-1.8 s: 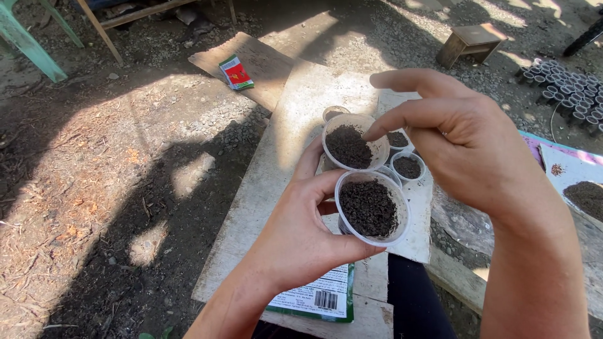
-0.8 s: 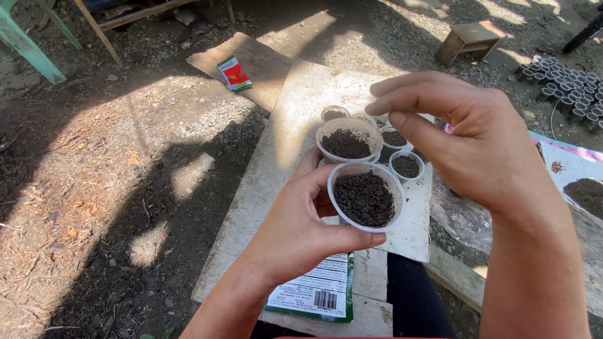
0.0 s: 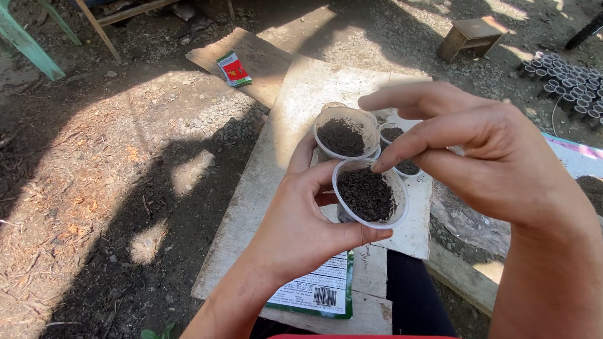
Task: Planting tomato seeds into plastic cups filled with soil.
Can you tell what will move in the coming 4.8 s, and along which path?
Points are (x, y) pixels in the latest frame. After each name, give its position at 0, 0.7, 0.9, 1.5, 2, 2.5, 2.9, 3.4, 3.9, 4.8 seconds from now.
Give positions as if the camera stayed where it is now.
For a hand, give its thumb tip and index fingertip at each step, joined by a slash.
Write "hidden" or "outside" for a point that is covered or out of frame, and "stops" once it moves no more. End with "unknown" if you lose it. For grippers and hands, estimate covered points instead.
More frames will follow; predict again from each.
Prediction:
clear plastic cup of soil: (368, 195) (381, 210) (386, 221) (378, 198) (381, 202) (384, 215) (375, 217) (375, 215) (365, 192) (387, 217)
clear plastic cup of soil: (346, 135) (351, 144) (354, 150) (349, 133) (352, 136) (351, 146) (342, 150) (344, 147) (335, 130) (352, 141)
left hand: (386, 233)/(376, 166) (404, 248)/(392, 183) (409, 261)/(398, 196) (404, 240)/(388, 169) (406, 244)/(392, 173) (410, 255)/(393, 185) (400, 255)/(385, 191) (401, 258)/(386, 189) (389, 235)/(375, 168) (405, 268)/(394, 192)
right hand: (413, 155)/(385, 154) (367, 157)/(370, 145) (360, 172)/(377, 163) (405, 158)/(392, 159) (379, 144)/(376, 130) (357, 155)/(365, 148) (353, 167)/(361, 151) (356, 150)/(364, 153) (369, 150)/(368, 160) (365, 157)/(356, 147)

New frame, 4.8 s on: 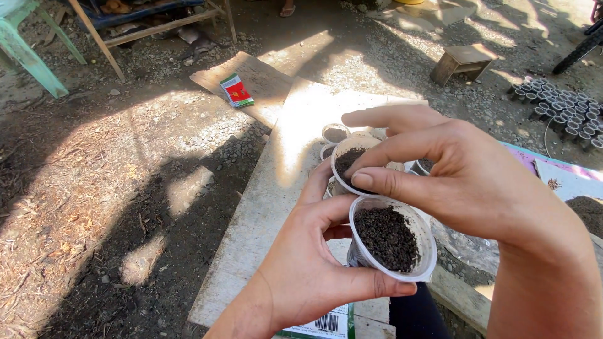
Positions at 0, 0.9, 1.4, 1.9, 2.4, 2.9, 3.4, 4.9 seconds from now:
clear plastic cup of soil: (389, 239) (382, 237) (384, 237) (384, 235) (377, 226) stops
left hand: (407, 291)/(395, 214) (406, 280)/(392, 208) (406, 282)/(393, 211) (406, 280)/(392, 208) (402, 273)/(388, 197) (401, 274)/(389, 196) (401, 274)/(389, 197) (409, 273)/(392, 197)
right hand: (367, 180)/(358, 169) (360, 179)/(373, 171) (357, 188)/(376, 189) (360, 176)/(369, 184) (374, 189)/(373, 191) (377, 194)/(385, 194) (378, 185)/(387, 188) (386, 181)/(395, 183)

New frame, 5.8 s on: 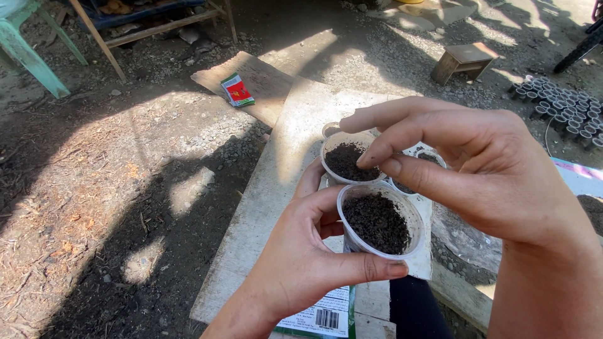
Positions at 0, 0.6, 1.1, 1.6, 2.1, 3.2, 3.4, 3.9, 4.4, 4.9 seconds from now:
clear plastic cup of soil: (378, 222) (381, 223) (382, 225) (379, 227) (381, 232) (381, 235) (381, 235) (383, 236) (390, 240) (392, 240)
clear plastic cup of soil: (351, 158) (353, 160) (357, 164) (356, 168) (356, 169) (353, 170) (353, 168) (360, 171) (370, 175) (422, 129)
left hand: (401, 269)/(391, 204) (402, 272)/(393, 206) (404, 277)/(394, 197) (400, 279)/(391, 203) (411, 287)/(396, 208) (413, 288)/(396, 210) (404, 288)/(395, 213) (415, 285)/(396, 208) (412, 288)/(404, 213) (413, 289)/(404, 209)
right hand: (391, 171)/(376, 165) (396, 175)/(377, 171) (405, 206)/(399, 205) (385, 227)/(400, 210) (405, 202)/(386, 212) (394, 176)/(384, 183) (395, 185)/(383, 184) (387, 168)/(380, 160) (394, 166)/(385, 162) (445, 122)/(448, 119)

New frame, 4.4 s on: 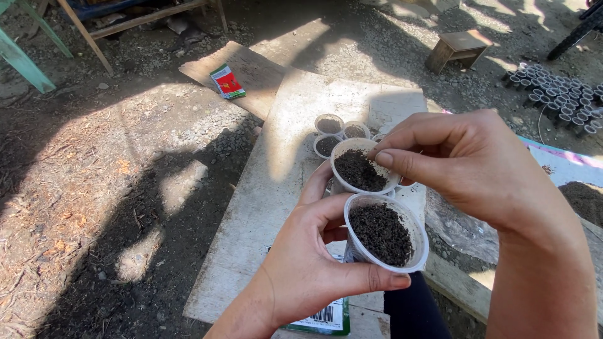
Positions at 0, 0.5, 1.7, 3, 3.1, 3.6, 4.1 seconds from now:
clear plastic cup of soil: (383, 234) (385, 233) (388, 224) (377, 217) (378, 217) (380, 220) (383, 220)
clear plastic cup of soil: (363, 168) (417, 119) (403, 134) (404, 133) (406, 134) (438, 132) (441, 139)
left hand: (406, 281)/(397, 206) (406, 283)/(397, 202) (409, 275)/(399, 187) (400, 267)/(390, 200) (400, 267)/(390, 200) (403, 271)/(392, 203) (405, 271)/(394, 203)
right hand: (387, 157)/(378, 154) (440, 112)/(442, 109) (410, 137)/(413, 136) (403, 138)/(412, 136) (405, 137)/(412, 139) (444, 127)/(450, 140) (448, 133)/(452, 143)

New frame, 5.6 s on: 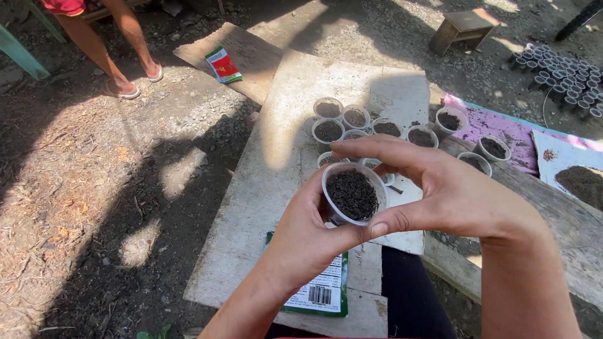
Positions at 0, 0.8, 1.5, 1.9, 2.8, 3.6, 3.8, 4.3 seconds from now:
clear plastic cup of soil: (354, 194) (334, 187) (370, 196) (427, 100) (404, 119) stops
clear plastic cup of soil: (448, 122) (448, 122) (448, 122) (448, 122) (448, 122) (469, 98) (409, 128) (331, 185)
left hand: (376, 229)/(361, 172) (368, 220)/(349, 167) (385, 230)/(372, 187) (385, 242)/(370, 197) (383, 241)/(374, 206) (380, 241)/(370, 202) (386, 232)/(358, 170) (356, 205)/(344, 171)
right hand: (374, 232)/(340, 146) (364, 225)/(355, 201) (378, 230)/(352, 172) (414, 114)/(431, 66) (433, 102)/(434, 95) (494, 95)/(498, 84) (433, 123)/(432, 109) (360, 170)/(352, 154)

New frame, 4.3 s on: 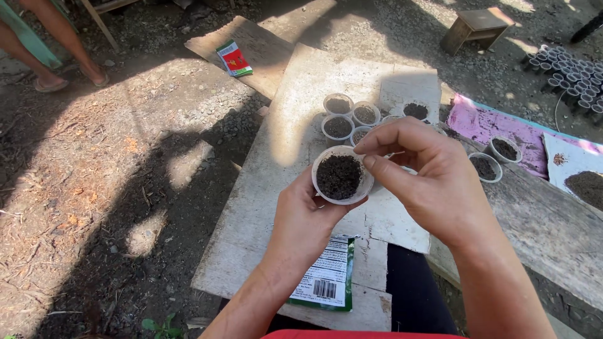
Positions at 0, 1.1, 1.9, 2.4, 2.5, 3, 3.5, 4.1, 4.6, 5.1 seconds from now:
clear plastic cup of soil: (342, 175) (347, 184) (364, 195) (345, 198) (336, 196) (318, 194) (345, 205) (351, 188) (350, 185) (349, 183)
thin dark stick: (403, 186) (403, 186) (403, 186) (403, 186) (403, 186) (403, 186) (399, 195) (404, 160) (360, 167) (353, 169)
left hand: (363, 199)/(352, 165) (367, 213)/(358, 180) (377, 235)/(370, 188) (371, 221)/(358, 184) (364, 219)/(350, 180) (354, 218)/(340, 193) (380, 233)/(362, 199) (387, 216)/(369, 180) (388, 213)/(372, 173) (387, 210)/(372, 173)
right hand: (369, 163)/(362, 147) (382, 183)/(360, 180) (380, 172)/(361, 169) (382, 187)/(353, 187) (378, 173)/(354, 171) (408, 203)/(416, 197) (412, 208)/(421, 211) (456, 115)/(454, 104) (392, 140)/(393, 126) (370, 142)/(376, 130)

